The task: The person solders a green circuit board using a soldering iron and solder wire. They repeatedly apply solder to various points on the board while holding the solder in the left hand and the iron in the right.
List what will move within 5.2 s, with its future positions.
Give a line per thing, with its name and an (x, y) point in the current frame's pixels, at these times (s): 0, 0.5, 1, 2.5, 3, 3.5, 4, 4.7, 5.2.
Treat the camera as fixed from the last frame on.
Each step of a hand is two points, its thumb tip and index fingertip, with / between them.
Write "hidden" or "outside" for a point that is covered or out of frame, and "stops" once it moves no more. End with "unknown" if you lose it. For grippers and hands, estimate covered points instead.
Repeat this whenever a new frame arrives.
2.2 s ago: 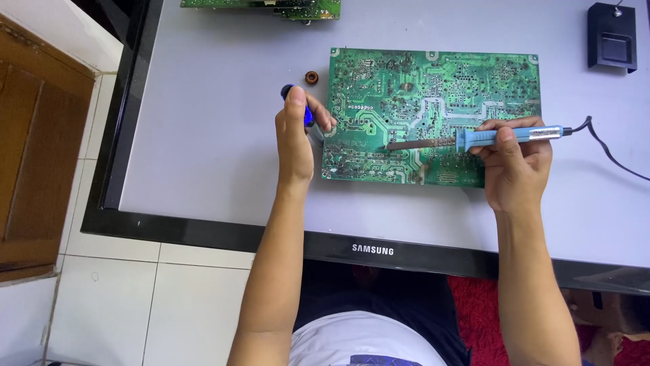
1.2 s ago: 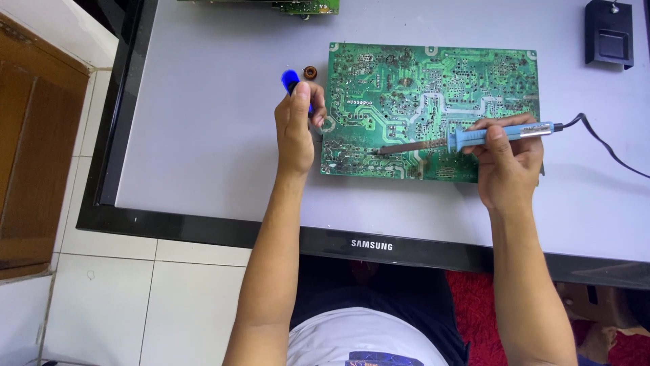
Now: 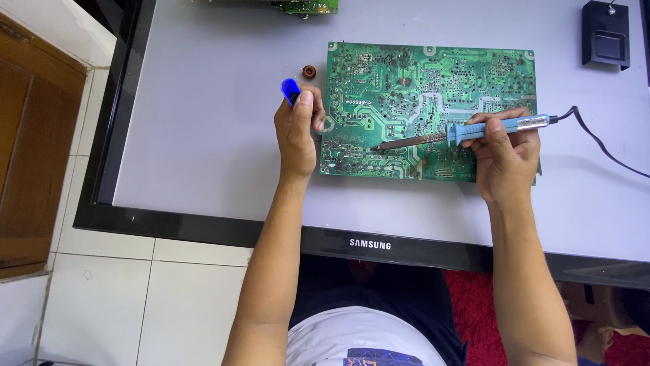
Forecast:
light blue soldering iron: (466, 132) (469, 133) (473, 135) (470, 132) (466, 133) (463, 142) (454, 135) (428, 134) (435, 137)
blue and silver desoldering pump: (301, 109) (302, 110) (300, 110) (299, 109) (298, 110) (299, 114) (299, 114) (297, 120) (292, 125)
left hand: (308, 97)/(321, 109) (310, 100)/(319, 111) (307, 99)/(318, 111) (306, 99)/(316, 110) (305, 100)/(316, 112) (305, 103)/(315, 115) (305, 103)/(315, 115) (304, 109)/(313, 121) (296, 111)/(307, 123)
right hand: (492, 120)/(495, 121) (491, 124)/(497, 122) (496, 124)/(506, 123) (490, 121)/(502, 116) (489, 124)/(496, 121) (481, 129)/(498, 127) (453, 129)/(468, 122) (415, 130)/(429, 126) (425, 133)/(441, 125)

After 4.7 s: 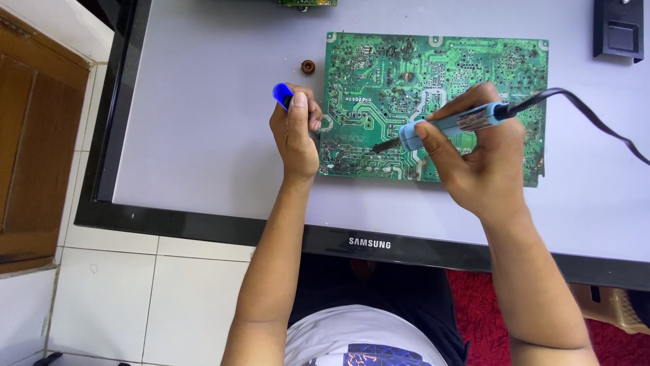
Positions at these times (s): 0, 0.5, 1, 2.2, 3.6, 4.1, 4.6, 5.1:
light blue soldering iron: (435, 128) (443, 131) (456, 120) (465, 112) (482, 119) (476, 102) (466, 99) (465, 90)
blue and silver desoldering pump: (295, 110) (289, 114) (265, 117) (331, 126) (358, 115) (270, 122) (287, 112) (294, 109)
left hand: (301, 98)/(312, 109) (293, 100)/(306, 112) (258, 103)/(279, 115) (327, 108)/(345, 125) (367, 108)/(382, 115) (209, 132)/(279, 133) (295, 100)/(313, 103) (306, 98)/(320, 114)
right hand: (420, 124)/(436, 119) (432, 127)/(449, 118) (446, 112)/(466, 105) (475, 86)/(499, 89) (507, 97)/(512, 105) (504, 86)/(506, 91) (487, 89)/(495, 85) (476, 79)/(494, 69)

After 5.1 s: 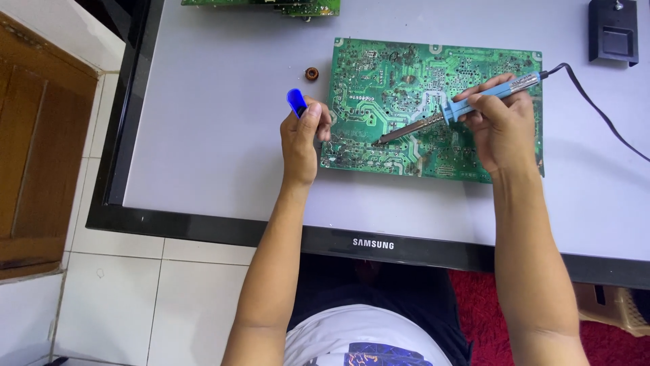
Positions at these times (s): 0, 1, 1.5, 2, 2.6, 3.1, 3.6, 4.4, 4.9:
light blue soldering iron: (461, 108) (468, 119) (470, 140) (470, 147) (469, 149) (468, 151) (468, 148) (472, 142) (465, 137)
blue and silver desoldering pump: (306, 117) (313, 116) (315, 120) (314, 122) (317, 119) (318, 121) (318, 123) (315, 119) (293, 119)
left hand: (317, 108)/(329, 123) (324, 107)/(335, 114) (324, 112)/(332, 120) (324, 113)/(331, 122) (327, 110)/(334, 118) (327, 112)/(336, 121) (327, 113)/(336, 122) (324, 110)/(334, 118) (304, 109)/(313, 116)
right hand: (471, 99)/(487, 90) (489, 109)/(495, 108) (490, 129)/(500, 136) (492, 137)/(501, 142) (491, 133)/(503, 147) (491, 134)/(504, 151) (493, 130)/(499, 146) (490, 126)/(507, 136) (472, 121)/(491, 127)

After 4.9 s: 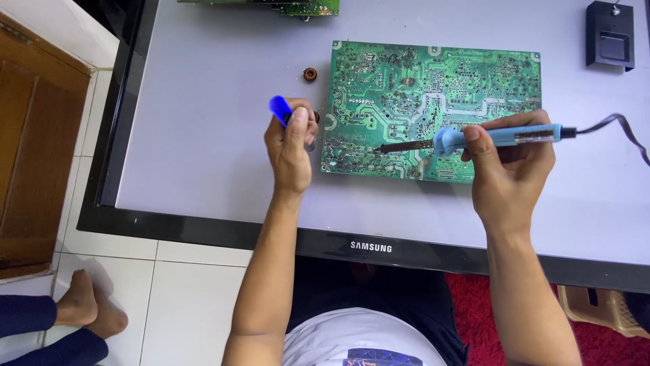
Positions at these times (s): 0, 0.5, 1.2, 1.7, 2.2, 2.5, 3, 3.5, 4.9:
light blue soldering iron: (465, 140) (469, 126) (456, 123) (453, 124) (469, 134) (471, 143) (472, 143) (504, 148) (472, 140)
blue and silver desoldering pump: (291, 123) (305, 125) (339, 123) (334, 122) (347, 121) (349, 120) (351, 120) (362, 122) (296, 122)
left hand: (303, 113)/(312, 119) (316, 112)/(331, 112) (348, 111)/(362, 114) (343, 109)/(357, 110) (357, 107)/(370, 110) (358, 106)/(372, 110) (361, 107)/(374, 111) (376, 113)/(391, 116) (275, 113)/(313, 134)
right hand: (472, 124)/(491, 130) (490, 102)/(507, 112) (446, 114)/(471, 111) (438, 114)/(463, 112) (481, 116)/(500, 123) (489, 125)/(502, 135) (493, 126)/(507, 134) (531, 131)/(540, 143) (499, 125)/(502, 131)

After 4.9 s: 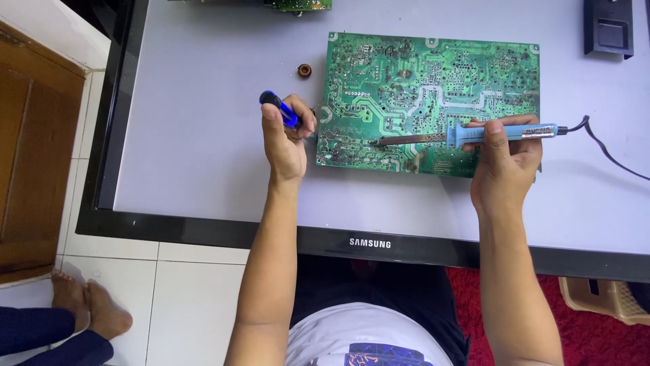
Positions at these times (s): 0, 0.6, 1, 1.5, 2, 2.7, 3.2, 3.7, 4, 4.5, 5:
light blue soldering iron: (468, 135) (457, 136) (447, 132) (435, 119) (454, 112) (464, 116) (461, 124) (461, 138) (461, 148) (463, 144) (463, 152)
blue and silver desoldering pump: (290, 118) (301, 110) (301, 112) (297, 113) (295, 114) (289, 119) (279, 110) (286, 97) (289, 96) (292, 96) (289, 101)
left hand: (268, 108)/(308, 130) (310, 103)/(326, 107) (309, 105)/(325, 116) (305, 105)/(318, 120) (303, 106)/(314, 122) (293, 106)/(309, 127) (280, 96)/(299, 115) (285, 84)/(301, 102) (298, 85)/(311, 91) (298, 84)/(312, 95) (295, 91)/(307, 101)
right hand: (495, 120)/(498, 126) (469, 117)/(488, 125) (451, 116)/(476, 114) (421, 108)/(439, 103) (459, 95)/(477, 96) (487, 95)/(489, 105) (475, 109)/(485, 112) (475, 130)/(490, 128) (483, 154)/(493, 148) (485, 148)/(490, 145) (481, 143)/(494, 150)

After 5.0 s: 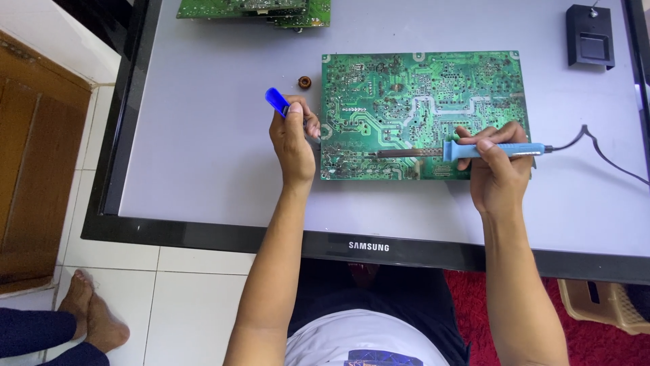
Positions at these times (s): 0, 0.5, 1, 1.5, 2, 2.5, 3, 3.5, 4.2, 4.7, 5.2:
light blue soldering iron: (462, 150) (462, 152) (463, 153) (460, 152) (457, 144) (449, 140) (453, 134) (476, 149) (500, 142) (484, 144) (483, 143)
blue and silver desoldering pump: (290, 116) (292, 115) (293, 114) (293, 115) (294, 117) (287, 120) (299, 116) (349, 122) (356, 116) (302, 128) (313, 128)
left hand: (296, 106)/(308, 115) (297, 107)/(309, 116) (298, 105)/(310, 114) (299, 106)/(311, 117) (299, 108)/(311, 117) (289, 110)/(300, 117) (308, 106)/(318, 113) (358, 112)/(368, 122) (377, 116)/(377, 112) (272, 100)/(286, 110) (296, 99)/(301, 112)
right hand: (479, 141)/(492, 146) (479, 143)/(492, 148) (484, 138)/(498, 146) (473, 145)/(483, 145) (464, 129)/(483, 136) (446, 123)/(467, 135) (461, 106)/(482, 126) (497, 128)/(508, 145) (529, 120)/(537, 136) (513, 129)/(513, 139) (515, 127)/(514, 139)

